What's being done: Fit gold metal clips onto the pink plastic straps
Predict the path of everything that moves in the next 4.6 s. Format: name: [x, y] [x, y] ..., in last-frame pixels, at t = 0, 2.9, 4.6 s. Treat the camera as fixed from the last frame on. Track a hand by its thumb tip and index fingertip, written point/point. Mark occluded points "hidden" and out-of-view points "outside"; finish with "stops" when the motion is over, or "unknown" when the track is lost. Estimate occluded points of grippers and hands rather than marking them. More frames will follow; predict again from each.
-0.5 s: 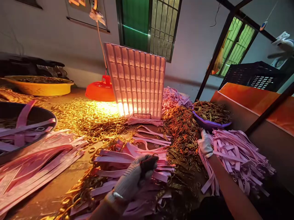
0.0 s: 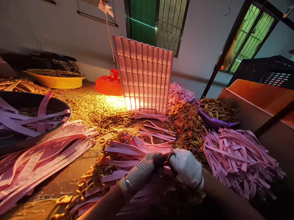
pink plastic strap: [155, 142] [174, 148] hidden
gold metal clip: [169, 158] [172, 152] hidden
right hand: [168, 165]/[169, 161] [171, 163]/[172, 157] [192, 144]/[188, 143]

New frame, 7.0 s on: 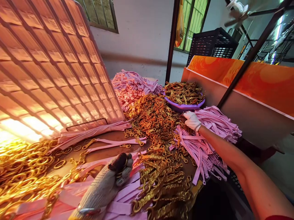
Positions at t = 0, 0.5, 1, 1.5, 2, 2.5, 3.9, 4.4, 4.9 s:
gold metal clip: hidden hidden hidden [191, 105] [180, 102] [133, 154] [136, 157] [142, 147] [149, 146]
right hand: [185, 119]/[182, 118] [194, 100]/[195, 97] unknown

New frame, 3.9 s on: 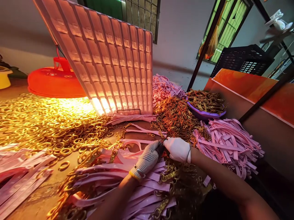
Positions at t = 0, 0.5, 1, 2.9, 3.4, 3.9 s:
pink plastic strap: [139, 141] [139, 141] hidden [155, 146] hidden hidden
gold metal clip: [163, 143] [167, 137] [172, 138] [165, 149] hidden hidden
left hand: [164, 147]/[163, 149] [158, 140]/[159, 141] unknown
right hand: [169, 150]/[166, 146] [171, 140]/[167, 139] [175, 139]/[173, 137] [166, 161]/[166, 154] [196, 127]/[195, 125] unknown

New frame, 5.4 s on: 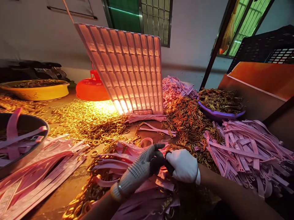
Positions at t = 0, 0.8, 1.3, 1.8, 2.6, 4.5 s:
pink plastic strap: [155, 128] [155, 128] [156, 128] [161, 132] [163, 147] hidden
gold metal clip: [164, 155] [194, 133] [192, 134] [182, 137] [177, 146] hidden
left hand: [166, 155]/[165, 147] [175, 132]/[172, 132] [177, 138]/[176, 136] [175, 132]/[171, 135] [178, 150]/[174, 155] unknown
right hand: [167, 168]/[168, 162] [193, 133]/[194, 138] [190, 135]/[187, 135] [183, 143]/[178, 140] [181, 151]/[178, 149] [233, 112]/[233, 110]

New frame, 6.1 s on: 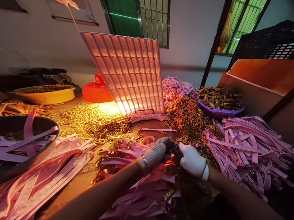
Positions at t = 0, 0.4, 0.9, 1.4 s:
pink plastic strap: [158, 130] [158, 130] [153, 132] [151, 142]
gold metal clip: [175, 147] [194, 134] [186, 139] [179, 147]
left hand: [175, 144]/[172, 148] [179, 132]/[176, 132] [174, 130]/[173, 133] [181, 147]/[177, 153]
right hand: [180, 157]/[178, 155] [192, 134]/[191, 138] [188, 147]/[181, 137] [190, 154]/[180, 146]

